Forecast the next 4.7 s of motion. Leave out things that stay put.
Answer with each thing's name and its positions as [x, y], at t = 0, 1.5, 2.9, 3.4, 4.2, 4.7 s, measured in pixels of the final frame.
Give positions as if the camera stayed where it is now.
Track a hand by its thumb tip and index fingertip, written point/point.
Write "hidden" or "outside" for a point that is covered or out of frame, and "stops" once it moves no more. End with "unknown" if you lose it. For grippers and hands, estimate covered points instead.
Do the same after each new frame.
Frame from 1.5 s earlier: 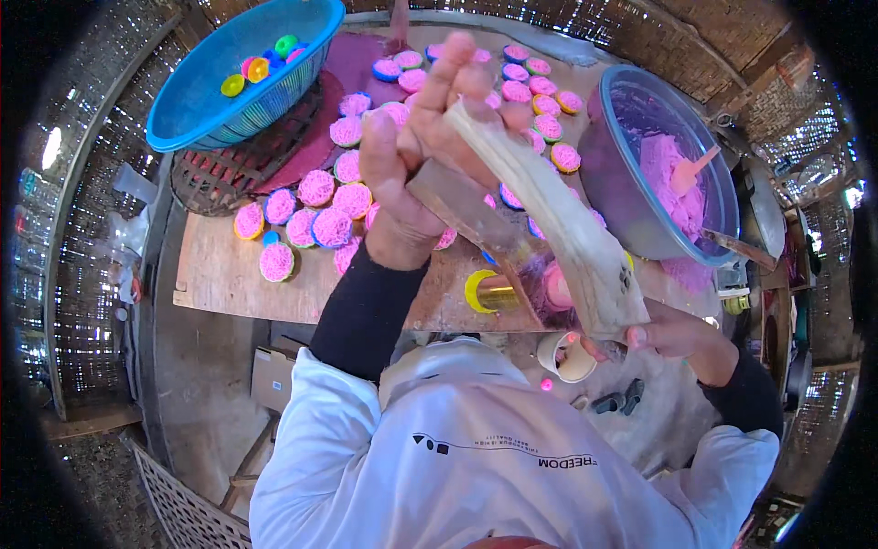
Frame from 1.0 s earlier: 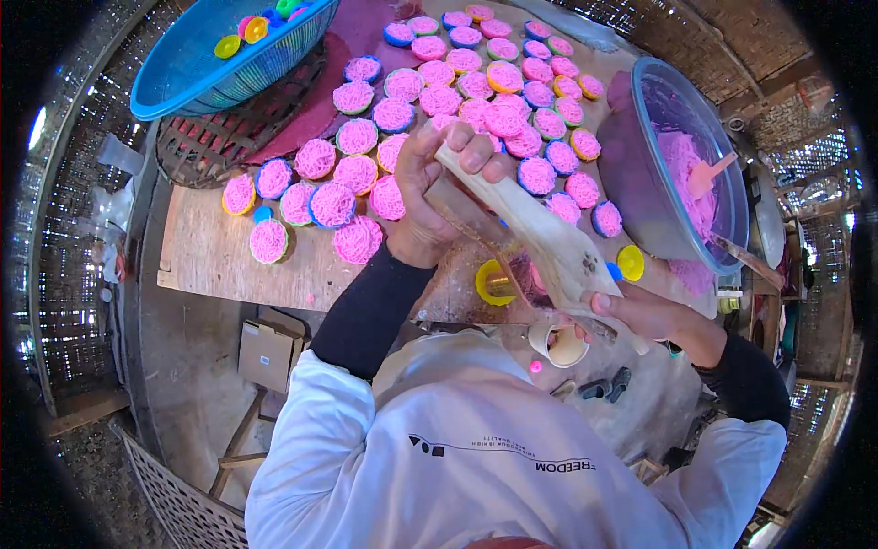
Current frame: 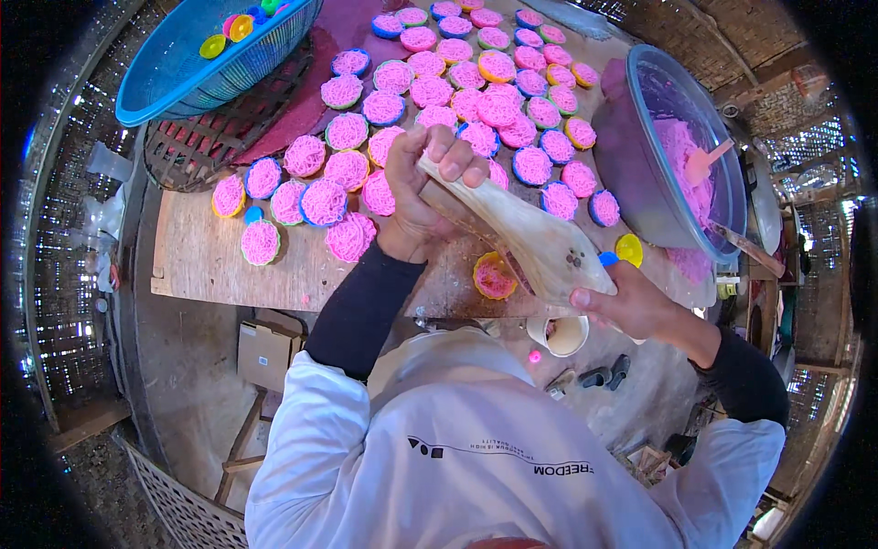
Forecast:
wooden press plunger with white piston: [546, 250] [562, 260] [654, 326] [769, 346] [662, 46] [666, 37]
wooden press handle with brass barrel: [501, 254] [518, 260] [426, 330] [454, 305] [633, 181] [671, 137]
long knife with wooden handle: [734, 240] [734, 240] [734, 240] [734, 240] [741, 246] [765, 217]
left hand: [412, 127]/[425, 161] [519, 249]/[520, 242] [450, 294]/[460, 270] [456, 363]/[492, 298] [649, 74]/[634, 24] [672, 95]/[673, 68]
right hand: [573, 297]/[579, 294] [588, 316]/[578, 286] [607, 316]/[693, 199] unknown

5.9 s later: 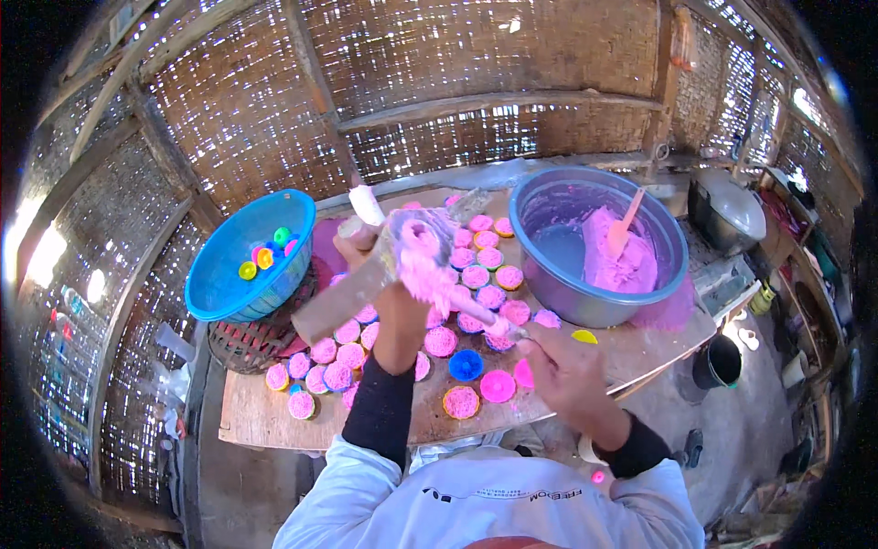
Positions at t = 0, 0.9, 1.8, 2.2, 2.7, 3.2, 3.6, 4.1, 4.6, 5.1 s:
wooden press plunger with white piston: [362, 220] [560, 320] [516, 379] [545, 287] [485, 318] [471, 332] [478, 331] [464, 340] [459, 338] [486, 338]
wooden press handle with brass barrel: [409, 250] [378, 285] [468, 405] [468, 312] [456, 338] [449, 345] [455, 345] [442, 351] [431, 343] [457, 347]
long knife with wooden handle: [491, 320] [672, 285] stops
left hand: [368, 234]/[380, 228] [417, 290]/[410, 267] [494, 437]/[486, 390] [462, 333]/[469, 279] [374, 272]/[391, 276] [370, 287]/[382, 300] [384, 290]/[392, 304] [371, 291]/[378, 309] [366, 288]/[376, 305] [443, 325]/[457, 325]
right hand: [536, 342]/[535, 329] [595, 296]/[547, 297] [518, 466]/[524, 351] [571, 340]/[541, 343] [529, 311]/[521, 346] [508, 332]/[523, 364] [511, 328]/[539, 354] [494, 340]/[523, 362] [478, 337]/[516, 365] [514, 339]/[530, 369]

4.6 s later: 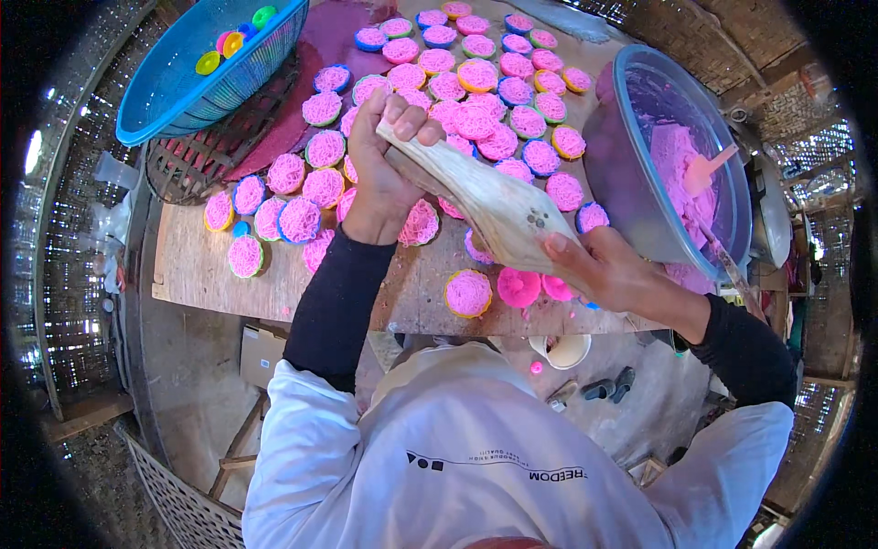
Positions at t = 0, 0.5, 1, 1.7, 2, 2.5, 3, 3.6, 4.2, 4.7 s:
wooden press plunger with white piston: [510, 220] [541, 227] [577, 209] [481, 157] [638, 335] [697, 480] [785, 111] [650, 40] [627, 89] [624, 87]
wooden press handle with brass barrel: [464, 213] [495, 224] [535, 211] [435, 201] [496, 235] [463, 310] [523, 527] [592, 172] [640, 181] [642, 174]
long knife with wooden handle: [724, 258] [724, 258] [724, 258] [724, 258] [724, 258] [724, 258] [724, 258] [758, 211] [684, 126] [700, 170]
left hand: [371, 93]/[382, 123] [475, 179]/[489, 180] [477, 249]/[494, 229] [534, 212]/[541, 162] [555, 273]/[578, 232] [468, 354]/[491, 294] [709, 266]/[764, 127] [636, 118]/[619, 62] [636, 140]/[621, 118] [642, 136]/[627, 115]
right hand: [543, 232]/[571, 286] [589, 254]/[577, 289] [613, 241]/[594, 283] [586, 226]/[609, 194] [733, 86]/[704, 16] [706, 469]/[783, 409] [708, 188]/[699, 170] [727, 189]/[726, 193] [656, 134]/[658, 135] [663, 190]/[659, 183]

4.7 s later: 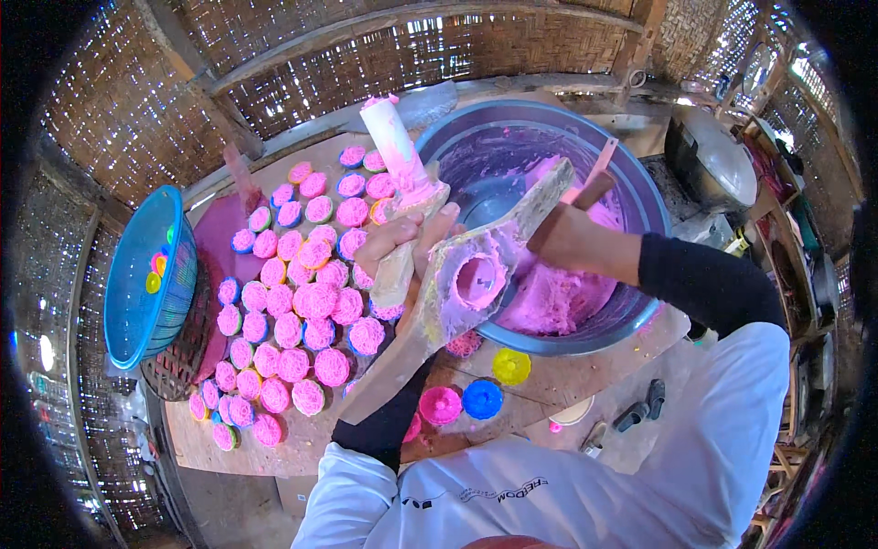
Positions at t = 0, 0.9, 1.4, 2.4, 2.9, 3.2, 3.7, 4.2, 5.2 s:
wooden press plunger with white piston: [412, 203] [415, 185] [518, 165] [415, 191] [393, 491] [480, 428] [441, 523] [444, 509] [395, 442]
wooden press handle with brass barrel: [472, 280] [454, 250] [532, 237] [332, 125] [210, 421] [286, 407] [373, 466] [416, 453] [357, 450]
long knife with wooden handle: [583, 199] [585, 312] [676, 317] [625, 275] [650, 284] stops
left hand: [454, 240]/[429, 228] [447, 227]/[430, 212] [562, 214]/[533, 194] [374, 137]/[356, 87] [245, 439]/[226, 381] [327, 412]/[301, 390] [399, 496]/[384, 463] [427, 482]/[420, 450] [216, 378]/[246, 306]
right hand: [547, 250]/[543, 242] [621, 308]/[616, 303] [617, 298]/[617, 277] [641, 311]/[644, 292] [467, 411]/[333, 479] [530, 455]/[476, 343] outside/[446, 491] [430, 541]/[447, 489] [503, 460]/[492, 451]

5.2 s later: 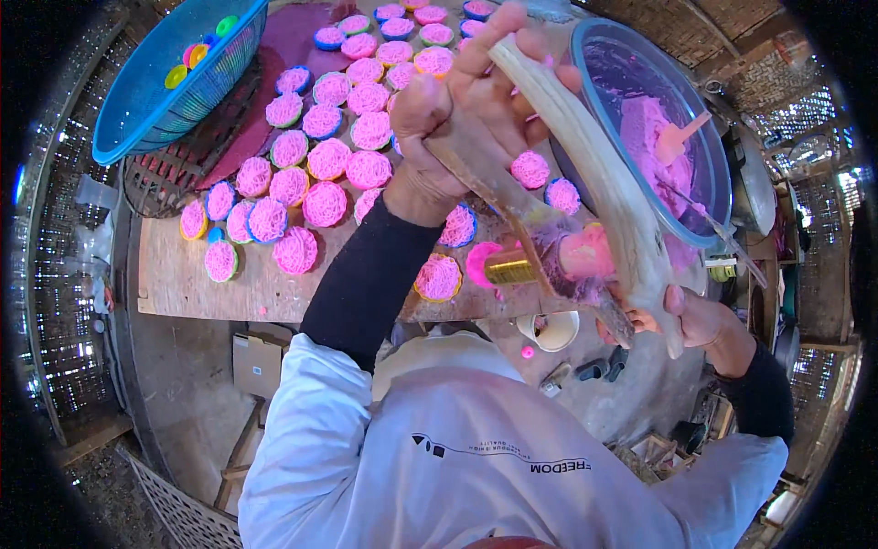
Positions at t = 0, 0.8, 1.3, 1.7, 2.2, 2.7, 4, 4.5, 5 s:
wooden press plunger with white piston: [620, 233] [553, 236] [557, 243] [536, 235] [543, 243] [570, 246] [615, 233] [607, 244] [594, 244]
wooden press handle with brass barrel: [538, 250] [505, 245] [511, 252] [489, 240] [498, 249] [514, 241] [558, 222] [570, 240] [558, 247]
left hand: [393, 75]/[512, 16] [414, 91]/[444, 108] [435, 110]/[451, 127] [408, 96]/[422, 117] [424, 106]/[447, 110] [464, 112]/[510, 107] outside [520, 84]/[522, 118] [508, 107]/[506, 134]
right hand: [669, 291]/[605, 307] [589, 292]/[569, 300] [594, 294]/[583, 315] [572, 289]/[564, 304] [576, 300]/[576, 321] [598, 307]/[582, 309] [624, 305]/[593, 277] [625, 271]/[609, 309] [619, 271]/[613, 320]

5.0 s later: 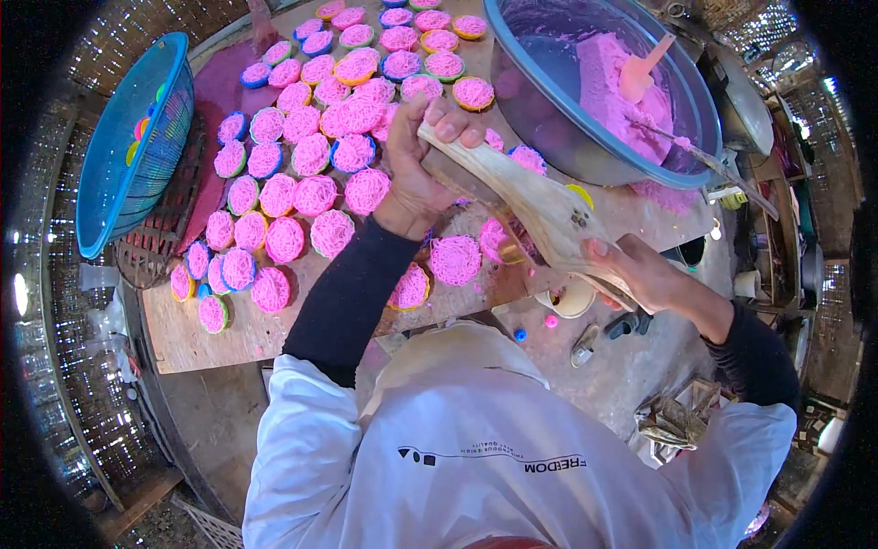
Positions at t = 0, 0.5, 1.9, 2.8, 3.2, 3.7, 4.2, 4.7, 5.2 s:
wooden press plunger with white piston: [553, 217] [533, 209] [574, 195] [373, 159] [240, 262] [236, 246] [233, 234] [228, 242] [225, 248]
wooden press handle with brass barrel: [512, 231] [494, 218] [530, 186] [348, 219] hidden hidden hidden [153, 298] [152, 306]
left hand: [418, 94]/[423, 124] [396, 85]/[400, 124] [490, 235]/[486, 210] [403, 189]/[383, 147] [274, 260]/[239, 197] [276, 236]/[239, 211] [275, 230]/[250, 215] [270, 244]/[250, 232] [267, 246]/[238, 230]
right hand: [591, 241]/[603, 292] [572, 243]/[583, 268] [605, 238]/[586, 253] [550, 215]/[532, 215] [522, 214]/[502, 211] [533, 217]/[523, 223] [528, 230]/[519, 228] [527, 225]/[522, 226] [522, 223]/[516, 223]

